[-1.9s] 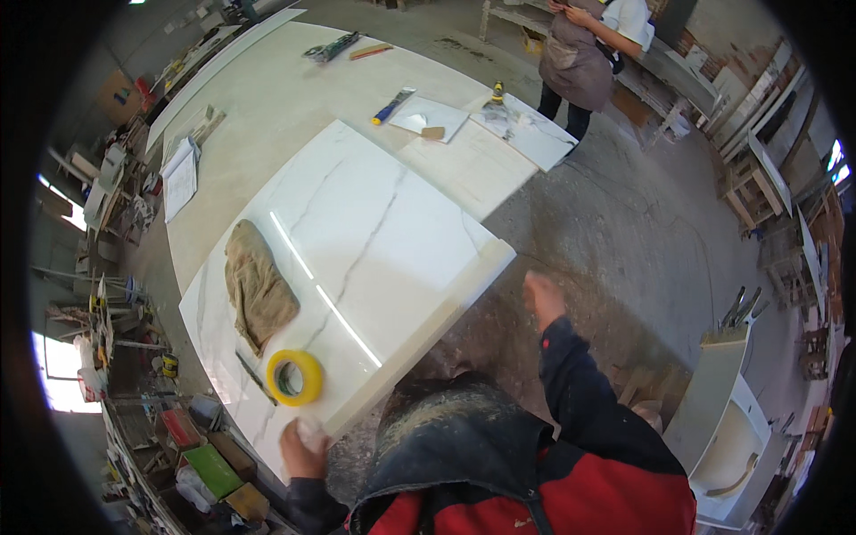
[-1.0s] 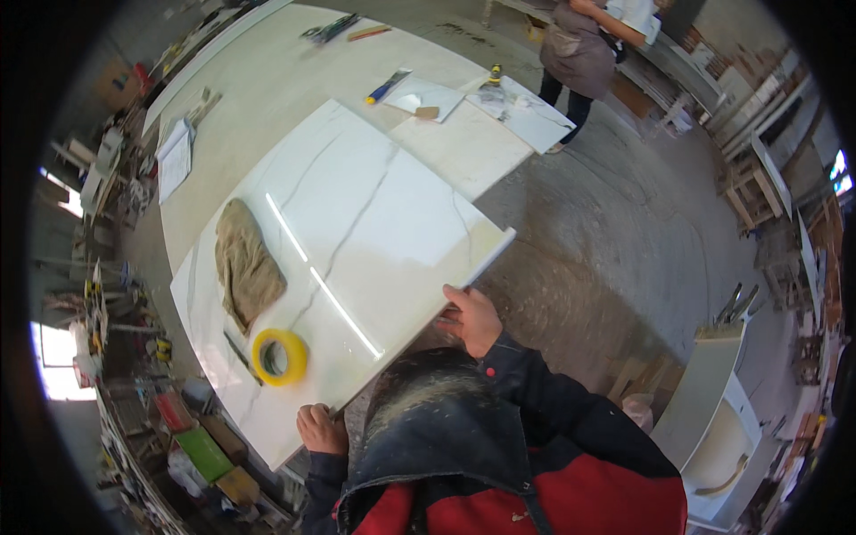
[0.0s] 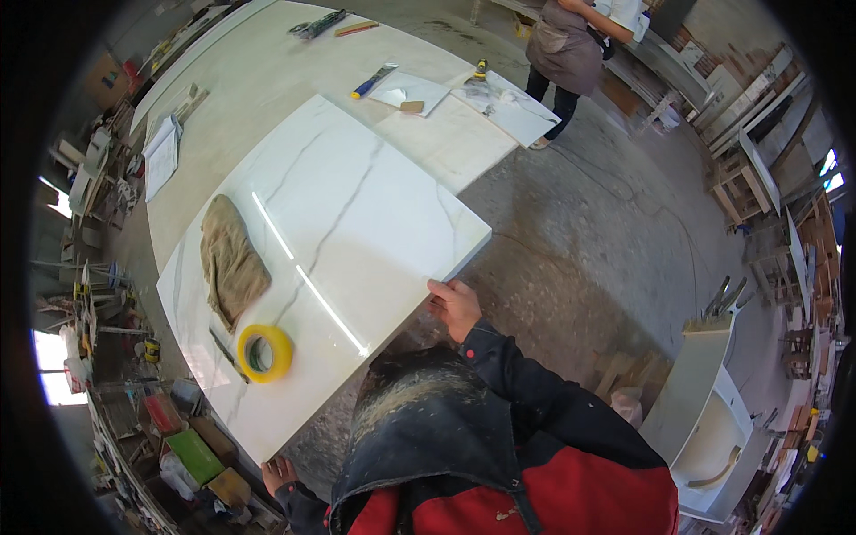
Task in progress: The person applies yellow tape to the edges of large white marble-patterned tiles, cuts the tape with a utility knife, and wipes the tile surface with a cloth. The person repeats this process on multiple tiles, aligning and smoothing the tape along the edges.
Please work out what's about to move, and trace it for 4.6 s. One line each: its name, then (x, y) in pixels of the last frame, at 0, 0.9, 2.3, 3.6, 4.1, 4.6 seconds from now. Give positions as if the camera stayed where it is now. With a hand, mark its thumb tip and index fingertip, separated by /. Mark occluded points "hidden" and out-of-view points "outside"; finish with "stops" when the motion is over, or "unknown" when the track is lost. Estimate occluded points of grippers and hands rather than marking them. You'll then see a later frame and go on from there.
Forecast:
taped marble edge strip: (385, 345) (380, 346) (369, 374) (367, 348) (349, 359) (319, 376)
left hand: (263, 460)/(267, 452) (258, 465)/(261, 457) (282, 452)/(278, 447) (303, 415)/(299, 401) (308, 438)/(288, 422) (283, 427)/(261, 417)
right hand: (432, 282)/(429, 282) (476, 239)/(488, 222) (444, 286)/(430, 288) (385, 351)/(374, 353) (383, 374)/(374, 361) (244, 295)/(231, 250)

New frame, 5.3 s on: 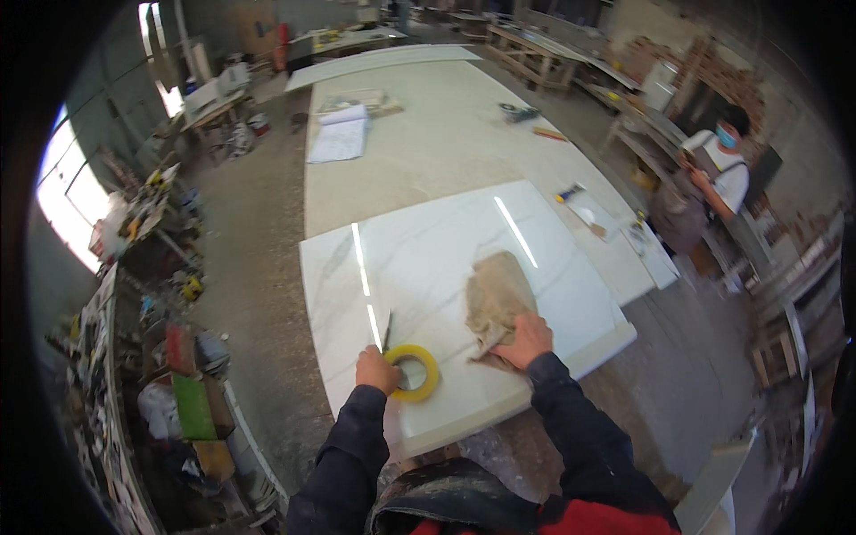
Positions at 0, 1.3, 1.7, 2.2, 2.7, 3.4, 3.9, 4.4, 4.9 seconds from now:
yellow tape roll: (411, 373) (218, 409) (200, 327) (202, 253) (217, 164) (238, 126) (269, 87) (303, 71) (330, 59)
utility knife: (387, 337) (201, 390) (186, 312) (190, 247) (212, 156) (235, 120) (273, 78) (312, 63) (341, 52)
beige cloth: (499, 305) (371, 328) (266, 297) (261, 218) (273, 133) (324, 91) (322, 92) (321, 93) (301, 80)
left hand: (394, 369)/(377, 354) (214, 413)/(214, 409) (194, 331)/(193, 330) (196, 258)/(194, 259) (213, 165)/(213, 165) (234, 125)/(234, 126) (267, 84)/(269, 84) (303, 68)/(306, 68) (330, 56)/(335, 56)
right hand: (492, 351)/(514, 322) (357, 356)/(368, 336) (271, 292)/(274, 287) (265, 207)/(263, 212) (275, 124)/(278, 123) (315, 92)/(329, 84) (316, 91)/(327, 86) (316, 91)/(321, 91) (296, 76)/(299, 79)

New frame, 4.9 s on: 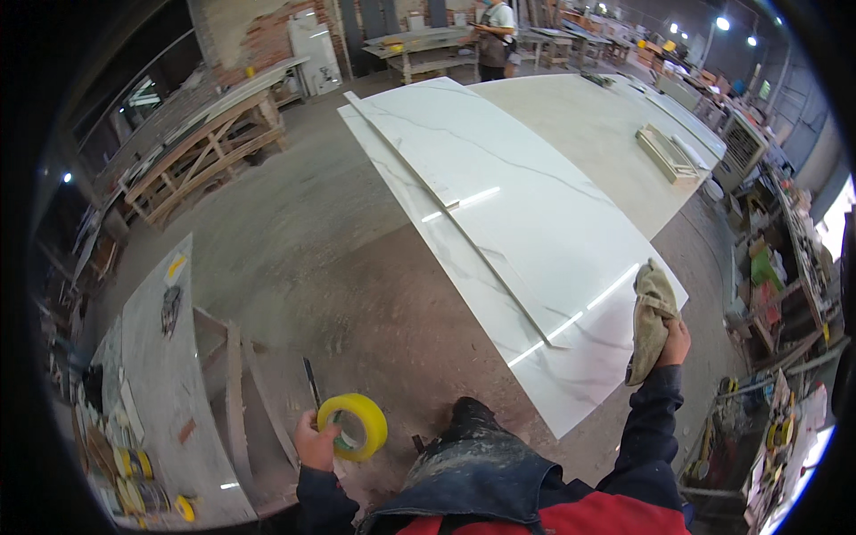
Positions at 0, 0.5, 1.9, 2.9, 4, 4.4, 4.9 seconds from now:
yellow tape roll: (350, 427) (330, 242) (436, 118) (451, 116) stops
utility knife: (313, 385) (316, 208) (449, 111) stops
beige cloth: (650, 318) (569, 214) (531, 185) stops
long white marble slab: (515, 227) (515, 227) (515, 227) (473, 169) (490, 221) (499, 246) (497, 216)
left hand: (336, 428)/(324, 411) (325, 270)/(318, 260) (446, 134)/(447, 132) (361, 158)/(363, 163) (352, 157)/(355, 163) (355, 159)/(354, 172) (372, 145)/(373, 150)
right hand: (668, 318)/(664, 310) (586, 213)/(586, 207) (410, 262)/(419, 278) (450, 326)/(450, 321) (423, 269)/(423, 269) (429, 263)/(427, 263) (458, 285)/(456, 286)

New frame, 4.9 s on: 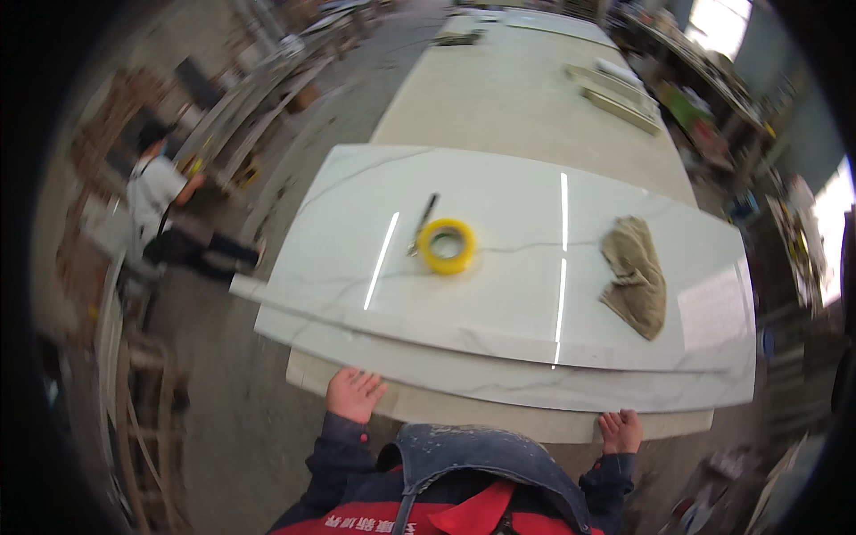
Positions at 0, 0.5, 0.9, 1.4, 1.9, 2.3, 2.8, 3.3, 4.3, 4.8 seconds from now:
short marble strip: (502, 346) (502, 346) (467, 335) (499, 317) (473, 301) (474, 300) (506, 294) stops
long marble strip: (461, 340) (461, 340) (461, 340) (461, 340) (461, 340) (461, 340) (488, 365) (498, 369) (488, 410) (495, 401)
left hand: (352, 368)/(359, 370) (283, 364)/(281, 357) (381, 343)/(386, 307) (382, 315)/(390, 290) (398, 300)/(403, 280) (387, 291)/(387, 269) (268, 273)/(256, 267) (313, 300)/(309, 296) (249, 323)/(253, 328) (247, 328)/(245, 319)
right hand: (627, 410)/(618, 409) (641, 384)/(636, 377) (561, 359)/(574, 323) (557, 340)/(562, 319) (558, 330)/(564, 304) (590, 324)/(601, 299) (615, 342)/(638, 357) (622, 351)/(630, 373) (630, 403)/(640, 411) (637, 396)/(648, 406)

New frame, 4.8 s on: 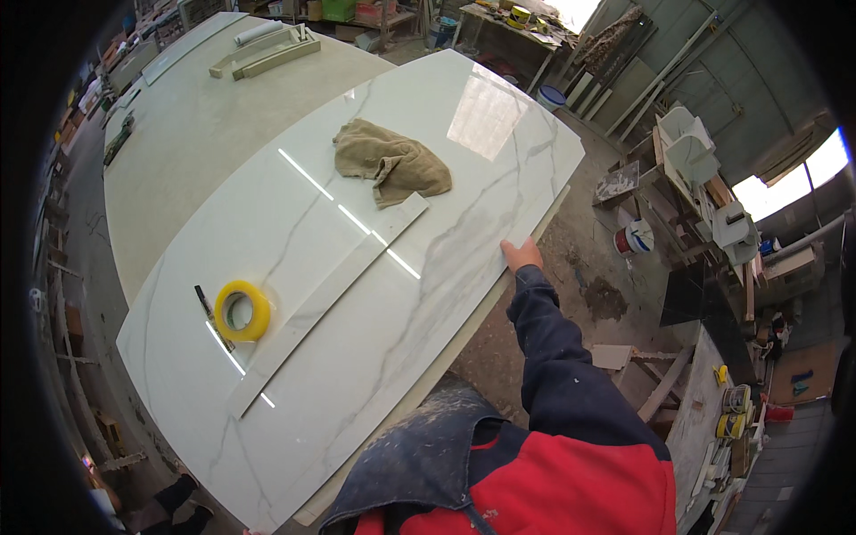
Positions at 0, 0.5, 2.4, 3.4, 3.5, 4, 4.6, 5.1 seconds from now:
beige cloth: (389, 162) (389, 162) (389, 162) (522, 181) (489, 217) (382, 362) (253, 525) (239, 481)
long marble strip: (417, 358) (424, 355) (418, 364) (451, 322) stops
left hand: (251, 530)/(242, 526) (254, 525)/(246, 520) (261, 533)/(247, 534) (399, 430)/(372, 434) (400, 429)/(372, 433) (402, 432)/(375, 433) outside outside
right hand: (502, 243)/(519, 238) (511, 239)/(528, 237) (452, 186)/(470, 149) (543, 178)/(529, 158) (526, 231)/(497, 195) (441, 365)/(386, 362) (264, 532)/(252, 532) (237, 467)/(225, 466)

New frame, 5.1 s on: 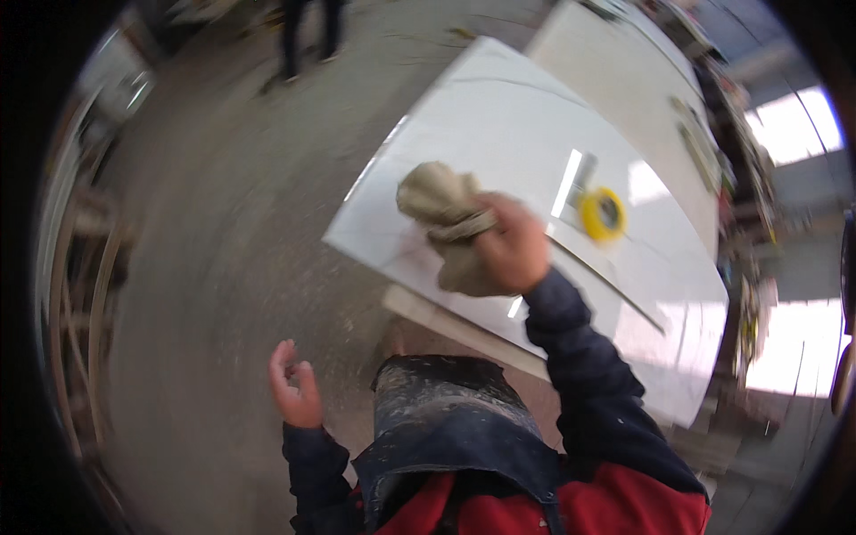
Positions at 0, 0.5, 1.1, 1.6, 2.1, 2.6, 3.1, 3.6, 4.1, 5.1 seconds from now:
beige cloth: (452, 225) (592, 336) (681, 395) (706, 424) (683, 370) (709, 411) (698, 368) (681, 376) (684, 443) (629, 370)
left hand: (302, 365)/(284, 343) (533, 370)/(555, 342) (573, 383)/(587, 354) (560, 378)/(581, 352) (558, 375)/(575, 347) (555, 378)/(576, 352) (551, 379)/(569, 353) (555, 377)/(576, 352) (555, 379)/(577, 353) (567, 384)/(584, 357)
right hand: (482, 225)/(468, 205) (589, 362)/(597, 348) (679, 404)/(684, 398) (704, 428)/(709, 426) (673, 384)/(679, 379) (697, 414)/(703, 411) (686, 378)/(692, 375) (666, 395)/(679, 379) (688, 436)/(685, 446) (614, 397)/(623, 368)

